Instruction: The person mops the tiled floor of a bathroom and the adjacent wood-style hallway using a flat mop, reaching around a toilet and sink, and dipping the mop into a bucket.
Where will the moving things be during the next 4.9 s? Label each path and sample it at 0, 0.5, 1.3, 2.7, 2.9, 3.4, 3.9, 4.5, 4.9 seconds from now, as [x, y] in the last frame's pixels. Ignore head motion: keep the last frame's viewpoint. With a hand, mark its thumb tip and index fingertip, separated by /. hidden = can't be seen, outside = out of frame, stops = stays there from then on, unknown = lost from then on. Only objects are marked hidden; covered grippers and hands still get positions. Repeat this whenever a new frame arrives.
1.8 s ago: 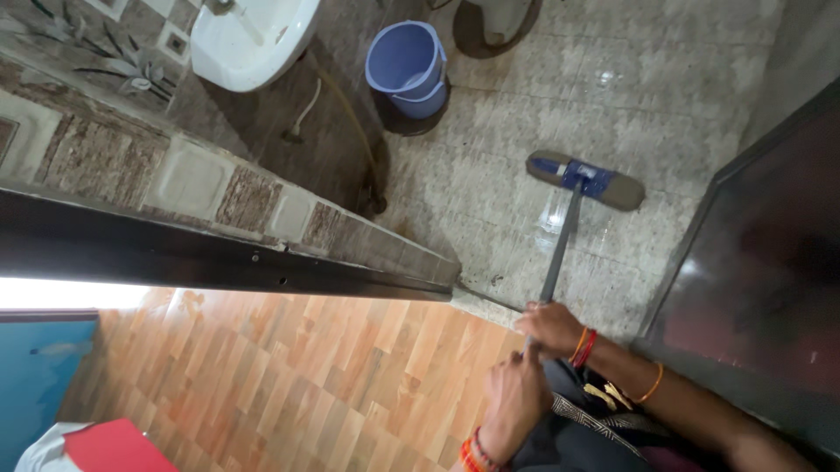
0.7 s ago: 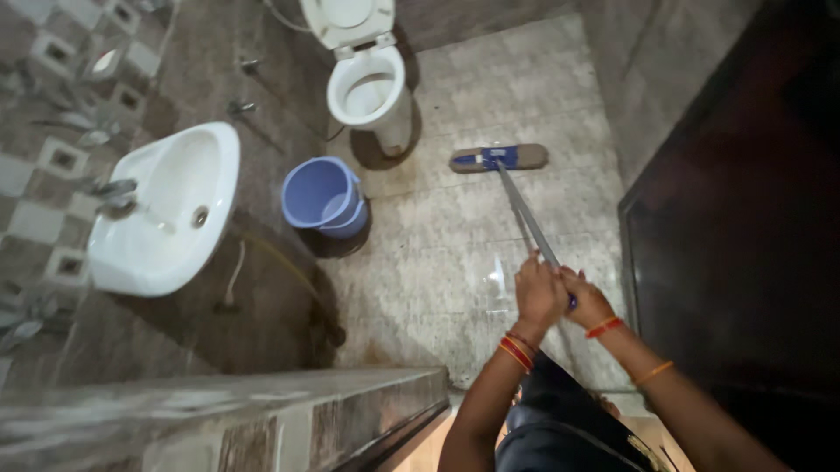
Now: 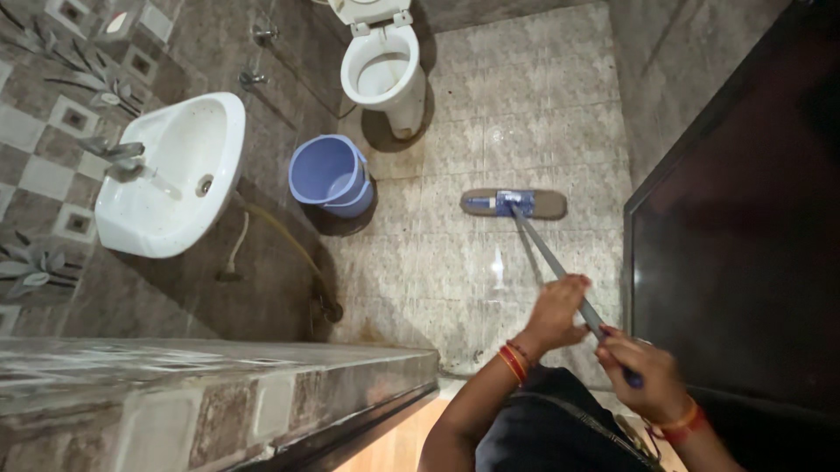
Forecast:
flat mop with blue and brown head and grey handle: [514, 208] [528, 214] [473, 232] [378, 232] [388, 238] [424, 285] [424, 282] [383, 250] [459, 265]
left hand: [585, 324]/[579, 278] [621, 317]/[610, 322] [555, 330]/[551, 324] [482, 322]/[477, 308] [497, 335]/[493, 318] [554, 349]/[544, 335] [523, 355]/[520, 347] [478, 321]/[474, 317] [575, 345]/[574, 340]
right hand: [601, 354]/[601, 347] [620, 360]/[613, 347] [549, 386]/[547, 379] [486, 367]/[473, 364] [504, 379]/[496, 373] [566, 389]/[553, 382] [553, 426]/[522, 414] [477, 367]/[474, 369] [590, 419]/[582, 399]

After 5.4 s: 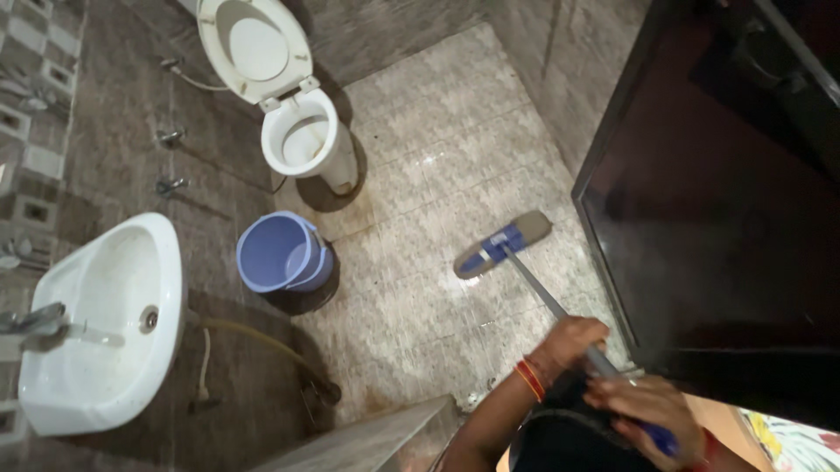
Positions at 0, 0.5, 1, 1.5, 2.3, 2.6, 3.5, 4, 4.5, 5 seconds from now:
flat mop with blue and brown head and grey handle: [505, 249] [454, 172] [463, 240] [445, 230] [425, 188] [455, 238] [450, 228] [485, 272] [530, 342] [433, 304]
left hand: [604, 339]/[599, 340] [502, 266]/[498, 260] [568, 357]/[558, 355] [524, 318]/[519, 319] [490, 318]/[468, 297] [573, 341]/[551, 325] [552, 337]/[547, 334] [623, 358]/[619, 357] [706, 411]/[693, 423] [576, 365]/[569, 377]
right hand: [621, 420]/[616, 405] [486, 301]/[485, 296] [561, 409]/[556, 405] [526, 377]/[507, 366] [506, 328]/[500, 322] [571, 383]/[567, 371] [561, 387]/[551, 386] [655, 420]/[642, 414] outside [581, 439]/[579, 433]

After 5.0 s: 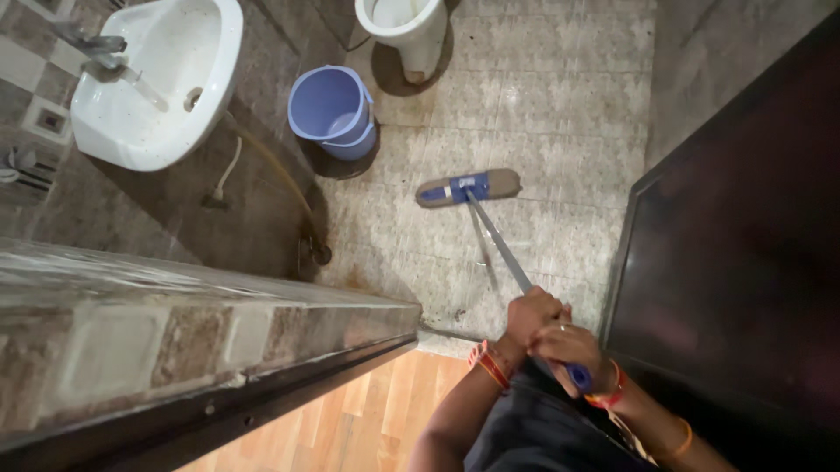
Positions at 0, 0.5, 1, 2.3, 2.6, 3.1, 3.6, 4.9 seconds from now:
flat mop with blue and brown head and grey handle: [470, 194] [435, 136] [489, 243] [519, 245] [506, 226] [593, 358] [582, 330] [558, 287]
left hand: [568, 311]/[555, 317] [501, 280]/[499, 273] [575, 381]/[572, 368] [563, 370]/[569, 370] [550, 350]/[556, 346] outside outside [642, 438]/[643, 420]
right hand: [541, 356]/[543, 350] [501, 317]/[488, 310] [581, 460]/[573, 457] outside [569, 449]/[556, 441] outside outside outside

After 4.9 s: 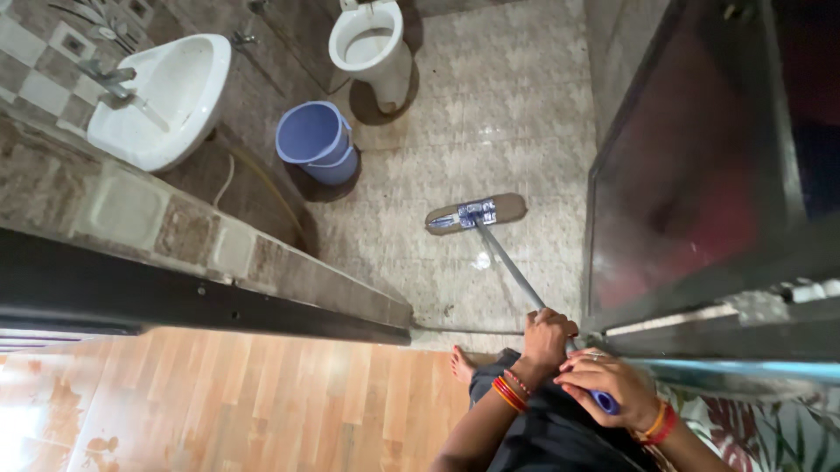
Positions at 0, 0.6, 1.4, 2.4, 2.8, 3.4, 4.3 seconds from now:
flat mop with blue and brown head and grey handle: [478, 220] [505, 247] [403, 132] [447, 228] [403, 196] [364, 172] [422, 260]
left hand: [575, 351]/[573, 336] [603, 385]/[602, 364] [451, 253]/[454, 243] [553, 337]/[555, 328] [506, 310]/[503, 300] [449, 292]/[451, 277] [519, 366]/[522, 350]
right hand: [566, 388]/[561, 383] [596, 424]/[590, 411] [440, 274]/[431, 268] [551, 373]/[542, 361] [495, 329]/[485, 319] [442, 314]/[431, 308] [508, 434]/[506, 428]

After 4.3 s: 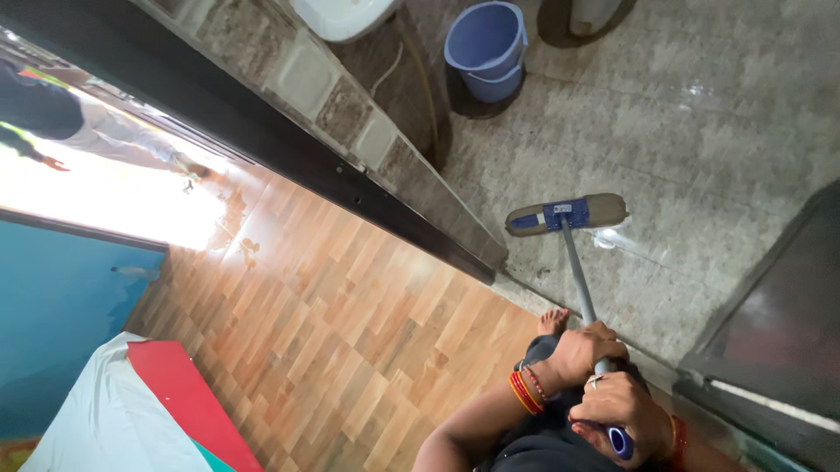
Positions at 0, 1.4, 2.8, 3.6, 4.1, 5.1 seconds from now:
flat mop with blue and brown head and grey handle: [564, 220] [713, 248] [707, 35] [733, 77] [738, 5] [650, 75]
left hand: [613, 369]/[625, 356] [741, 446]/[753, 435] [674, 230]/[690, 192] [759, 238]/[737, 235] [692, 166]/[698, 145] [613, 230]/[608, 203]
right hand: [578, 426]/[580, 420] outside [662, 243]/[661, 243] [711, 242]/[709, 242] [691, 188]/[690, 175] [541, 261]/[538, 253]

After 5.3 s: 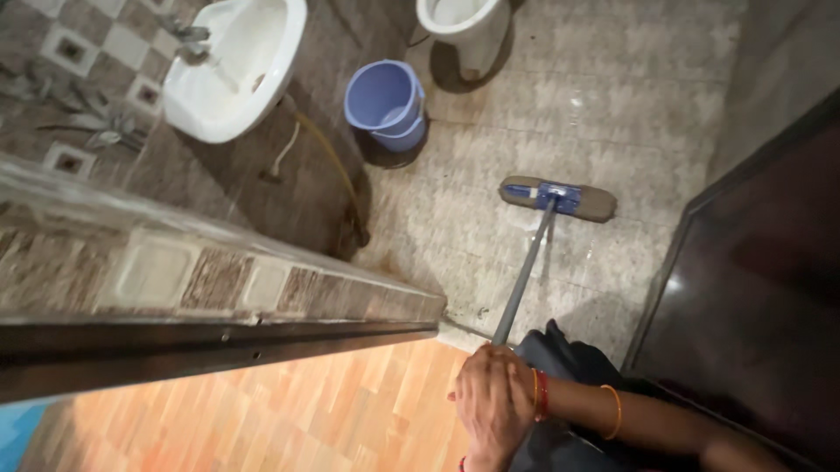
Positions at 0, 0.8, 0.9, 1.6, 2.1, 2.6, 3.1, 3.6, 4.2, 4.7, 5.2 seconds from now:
flat mop with blue and brown head and grey handle: [554, 202] [563, 194] [566, 204] [557, 339] [575, 252] [594, 165] [588, 256] [573, 318] [621, 190] [624, 203] [599, 330]
left hand: [514, 373]/[499, 352] [513, 411]/[509, 379] [517, 438]/[517, 405] outside outside/[502, 460] [564, 371]/[543, 339] outside outside [545, 374]/[538, 361] [539, 411]/[540, 390] outside
right hand: [478, 402]/[471, 391] [527, 332]/[521, 327] [524, 353]/[522, 346] outside [523, 409]/[519, 394] [558, 312]/[546, 298] [508, 444]/[507, 435] outside [549, 339]/[543, 329] [533, 389]/[532, 380] outside

